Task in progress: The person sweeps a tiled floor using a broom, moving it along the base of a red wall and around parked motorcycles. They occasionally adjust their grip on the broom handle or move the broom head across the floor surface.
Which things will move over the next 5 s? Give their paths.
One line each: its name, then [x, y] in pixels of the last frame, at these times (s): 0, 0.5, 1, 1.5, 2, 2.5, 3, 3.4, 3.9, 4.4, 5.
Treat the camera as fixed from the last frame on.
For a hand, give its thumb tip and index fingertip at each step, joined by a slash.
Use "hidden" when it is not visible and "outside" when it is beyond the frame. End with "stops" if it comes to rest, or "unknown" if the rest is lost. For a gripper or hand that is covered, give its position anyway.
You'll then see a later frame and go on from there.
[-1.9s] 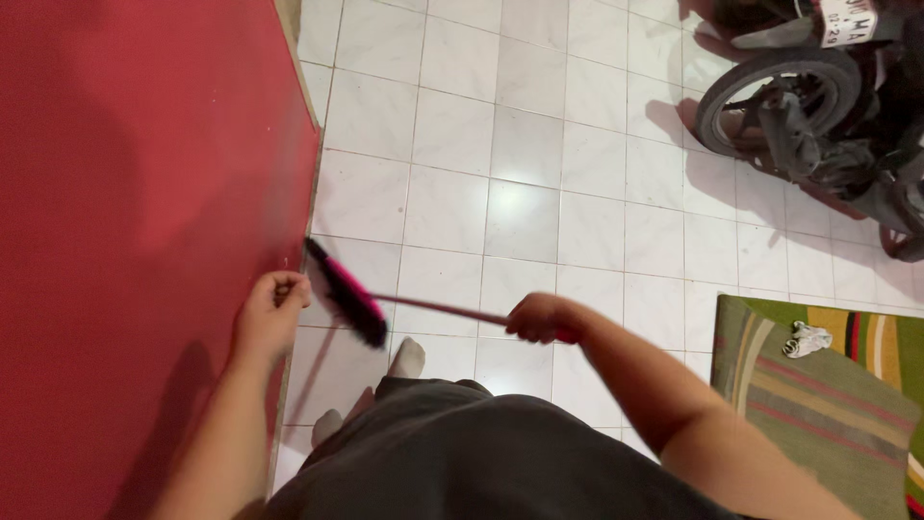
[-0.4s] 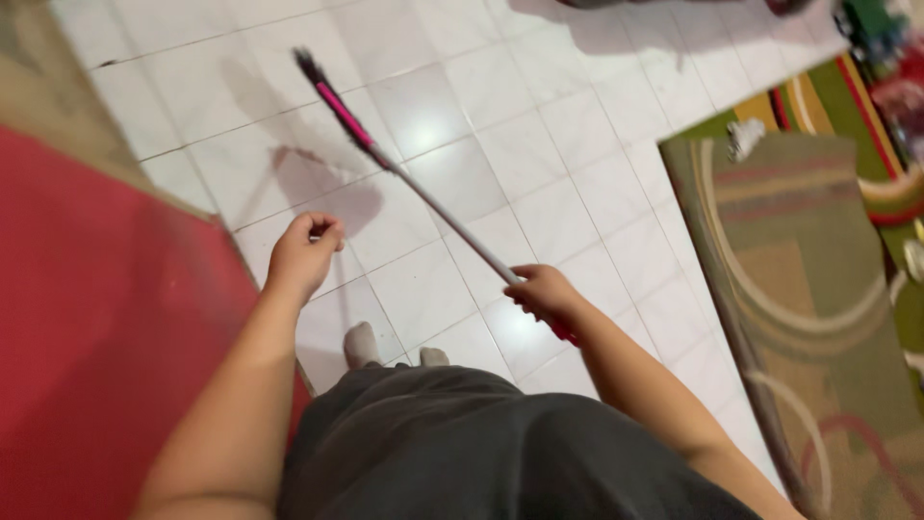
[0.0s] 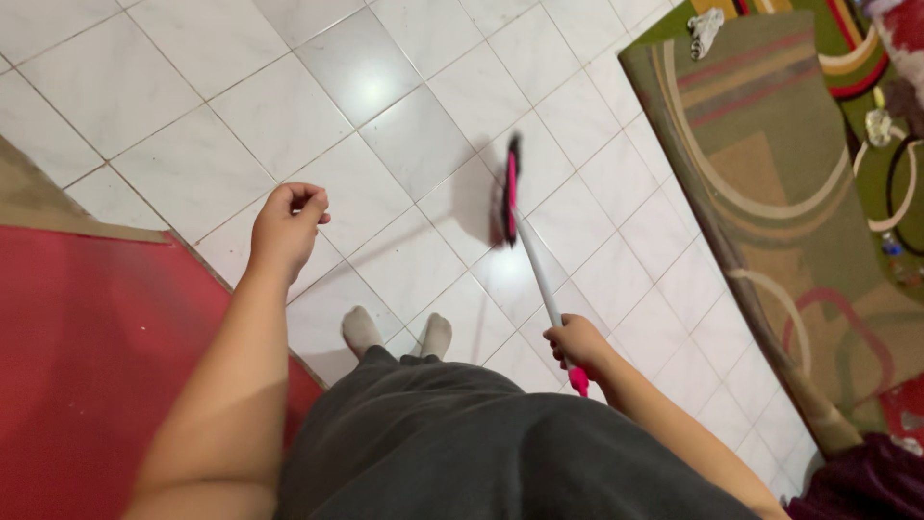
pink broom with black bristles and grey handle: [530, 253] [409, 225] [514, 234] [435, 235] [613, 263] [545, 250] [470, 198] [509, 263] [441, 197] [439, 256] [416, 111]
left hand: [324, 195]/[321, 194] [293, 227]/[289, 226] [327, 219]/[324, 217] [364, 244]/[359, 240] [491, 226]/[483, 222] [396, 261]/[389, 258] [358, 249]/[353, 246] [323, 252]/[319, 249] [327, 244]/[320, 243] [275, 224]/[272, 224] [228, 223]/[226, 225]
right hand: [547, 332]/[548, 334] [448, 263]/[459, 270] [538, 317]/[540, 319] [493, 295]/[496, 298] [619, 338]/[613, 333] [524, 298]/[523, 292] [515, 282]/[508, 278] [510, 314]/[509, 318] [486, 255]/[487, 259] [470, 293]/[485, 294] [484, 176]/[482, 179]

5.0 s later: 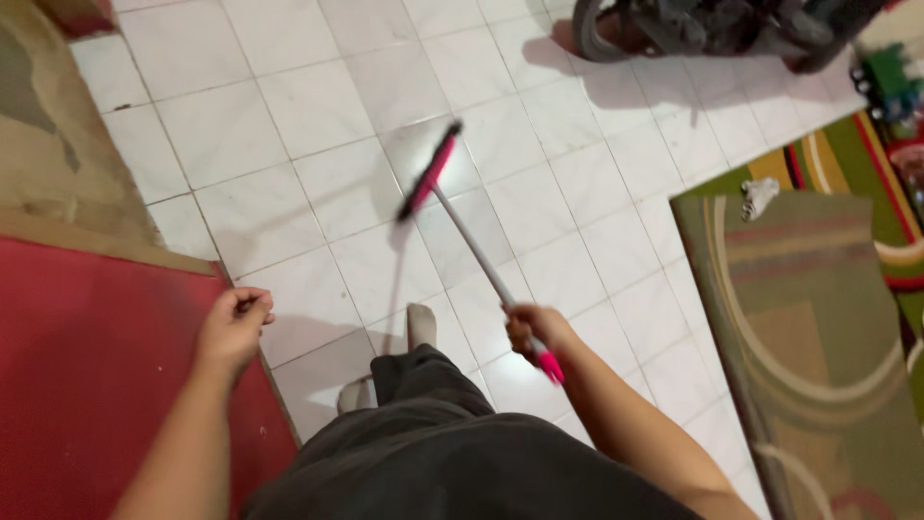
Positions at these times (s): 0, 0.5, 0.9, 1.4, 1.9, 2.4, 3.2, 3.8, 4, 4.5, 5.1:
pink broom with black bristles and grey handle: [465, 237] [423, 185] [401, 175] [406, 224] [363, 184] [361, 205] [211, 165] [144, 70] [133, 105] outside outside
left hand: [268, 299]/[265, 298] [283, 246]/[280, 249] [266, 275]/[264, 276] [258, 306]/[256, 306] [262, 296]/[260, 296] [254, 282]/[251, 284] [97, 141]/[100, 146] [31, 82]/[37, 87] [15, 71]/[19, 78] outside outside/[0, 3]
right hand: [512, 311]/[510, 313] [462, 222]/[467, 225] [489, 220]/[482, 227] [487, 212]/[486, 210] [450, 212]/[449, 215] [444, 186]/[448, 192] [300, 162]/[307, 170] [251, 80]/[256, 92] [231, 99]/[242, 113] outside/[231, 0] outside

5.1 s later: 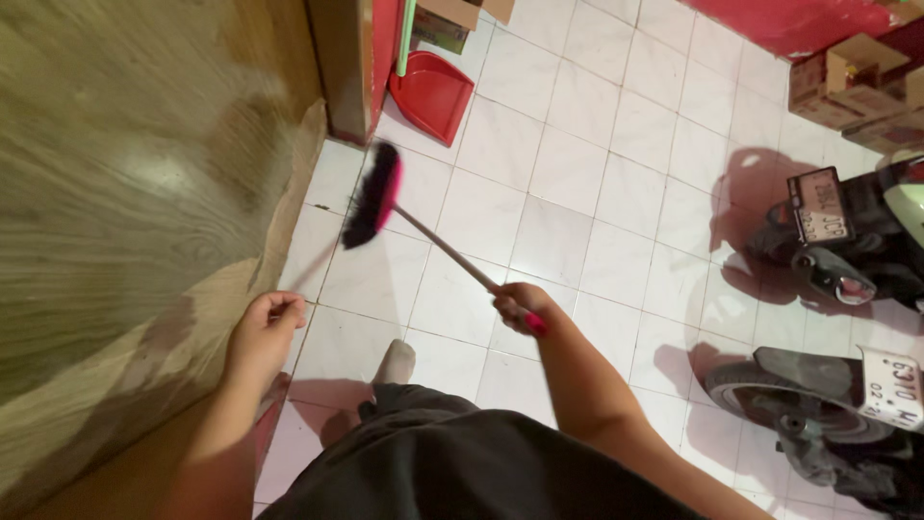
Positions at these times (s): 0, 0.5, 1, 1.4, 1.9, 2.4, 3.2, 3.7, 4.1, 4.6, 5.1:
pink broom with black bristles and grey handle: [430, 237] [460, 290] [522, 276] [575, 246] [533, 450] [520, 311] [485, 314] [547, 242] [475, 268] [530, 182] [442, 178]
left hand: [298, 306]/[299, 302] [361, 266]/[359, 265] [425, 205]/[422, 203] [488, 156]/[484, 155] [536, 198]/[533, 197] [531, 213]/[529, 212] [481, 154]/[478, 153] [463, 122]/[460, 124] [453, 117]/[450, 117] [438, 90]/[439, 90] [419, 85]/[419, 86]
right hand: [500, 289]/[493, 292] [525, 364]/[519, 363] [547, 346]/[544, 348] [570, 365]/[567, 358] [473, 465]/[465, 470] [465, 346]/[460, 347] [458, 389]/[454, 388] [519, 330]/[515, 340] [460, 334]/[453, 335] [528, 264]/[519, 265] [476, 244]/[469, 252]

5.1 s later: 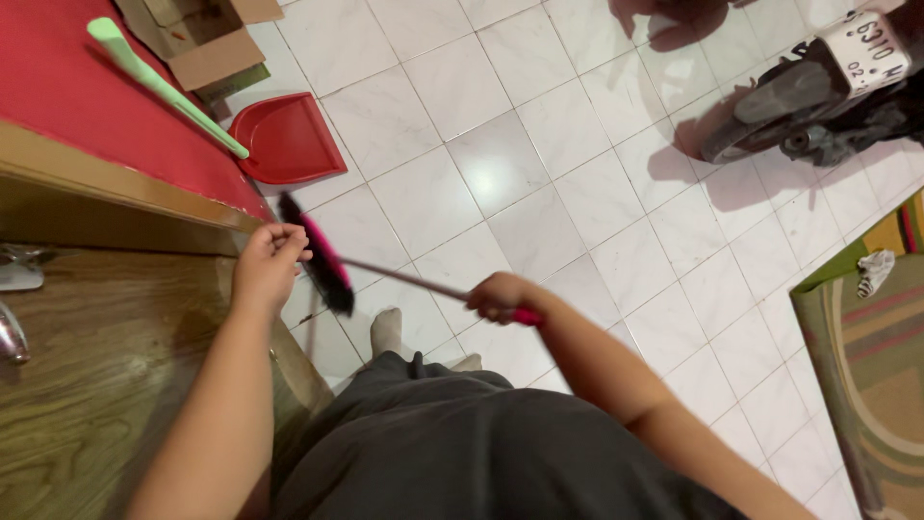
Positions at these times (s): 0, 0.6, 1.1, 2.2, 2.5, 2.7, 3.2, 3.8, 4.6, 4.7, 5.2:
pink broom with black bristles and grey handle: [393, 274] [452, 292] [467, 220] [542, 365] [565, 334] [626, 412] [587, 487] [657, 420] [627, 394] [630, 370] [741, 367]
left hand: [301, 236]/[299, 233] [310, 240]/[308, 238] [344, 242]/[342, 239] [482, 275]/[478, 271] [507, 301]/[504, 297] [522, 307]/[517, 303] [564, 330]/[560, 323] [578, 325]/[572, 318] [593, 349]/[585, 341] [592, 342]/[583, 335] [608, 285]/[601, 281]
right hand: [470, 302]/[470, 310] [549, 342]/[540, 336] [523, 298]/[525, 283] [528, 430]/[524, 433] [566, 449]/[556, 427] outside/[607, 514] outside outside/[637, 517] [612, 446]/[609, 451] [620, 434]/[616, 437] [728, 445]/[721, 437]

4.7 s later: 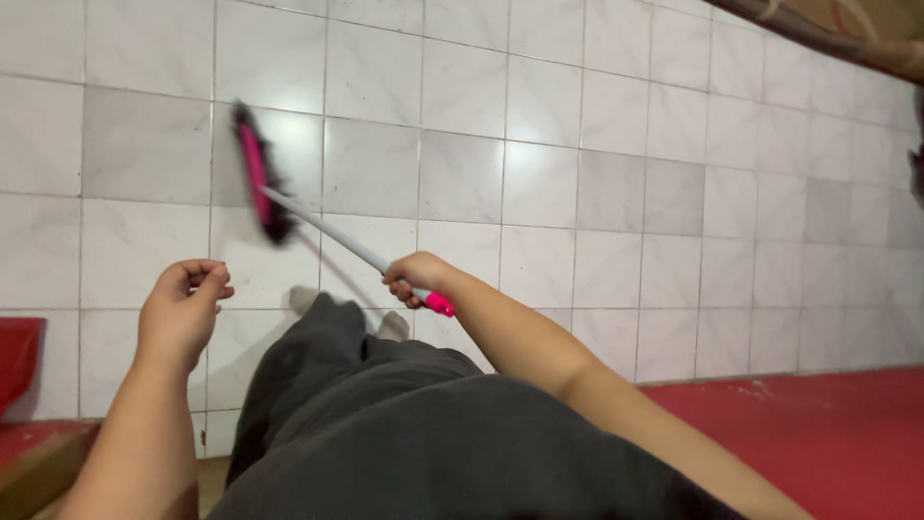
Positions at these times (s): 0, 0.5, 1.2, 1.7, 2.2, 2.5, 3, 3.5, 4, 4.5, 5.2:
pink broom with black bristles and grey handle: [325, 228] [413, 94] [129, 138] outside [132, 30] outside outside outside outside outside outside
left hand: [223, 271]/[219, 271] [177, 202]/[177, 203] [57, 150]/[63, 154] outside outside outside outside outside outside outside outside
right hand: [388, 282]/[391, 285] [469, 178]/[473, 172] [221, 177]/[227, 181] outside [213, 63]/[223, 72] outside outside [69, 79]/[83, 80] outside/[64, 2] [3, 134]/[13, 138] [46, 125]/[60, 144]

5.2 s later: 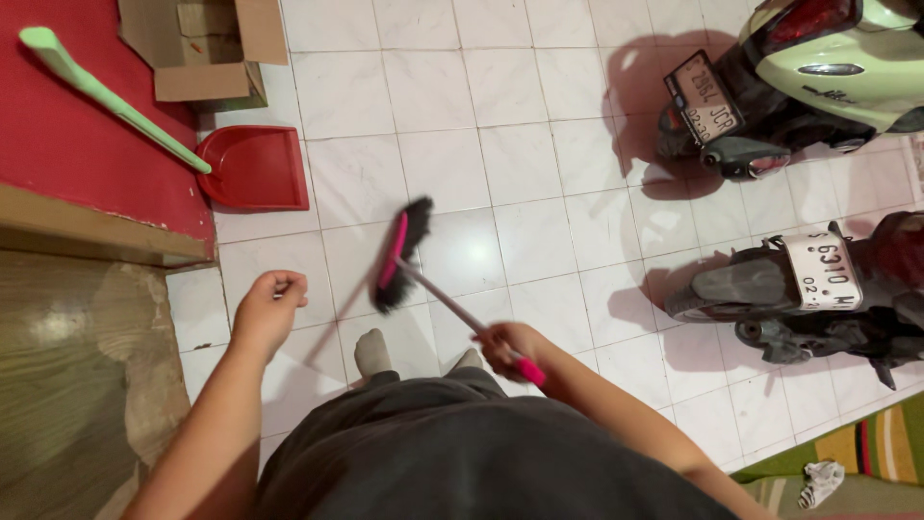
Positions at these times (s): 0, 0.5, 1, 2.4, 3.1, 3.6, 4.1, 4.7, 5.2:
pink broom with black bristles and grey handle: [440, 296] [445, 237] [422, 271] outside outside outside outside outside outside
left hand: [304, 282]/[301, 283] [289, 289]/[287, 288] [332, 273]/[329, 272] outside outside outside outside outside outside
right hand: [489, 332]/[477, 337] [497, 308]/[481, 304] [462, 318]/[461, 320] outside outside outside outside outside outside

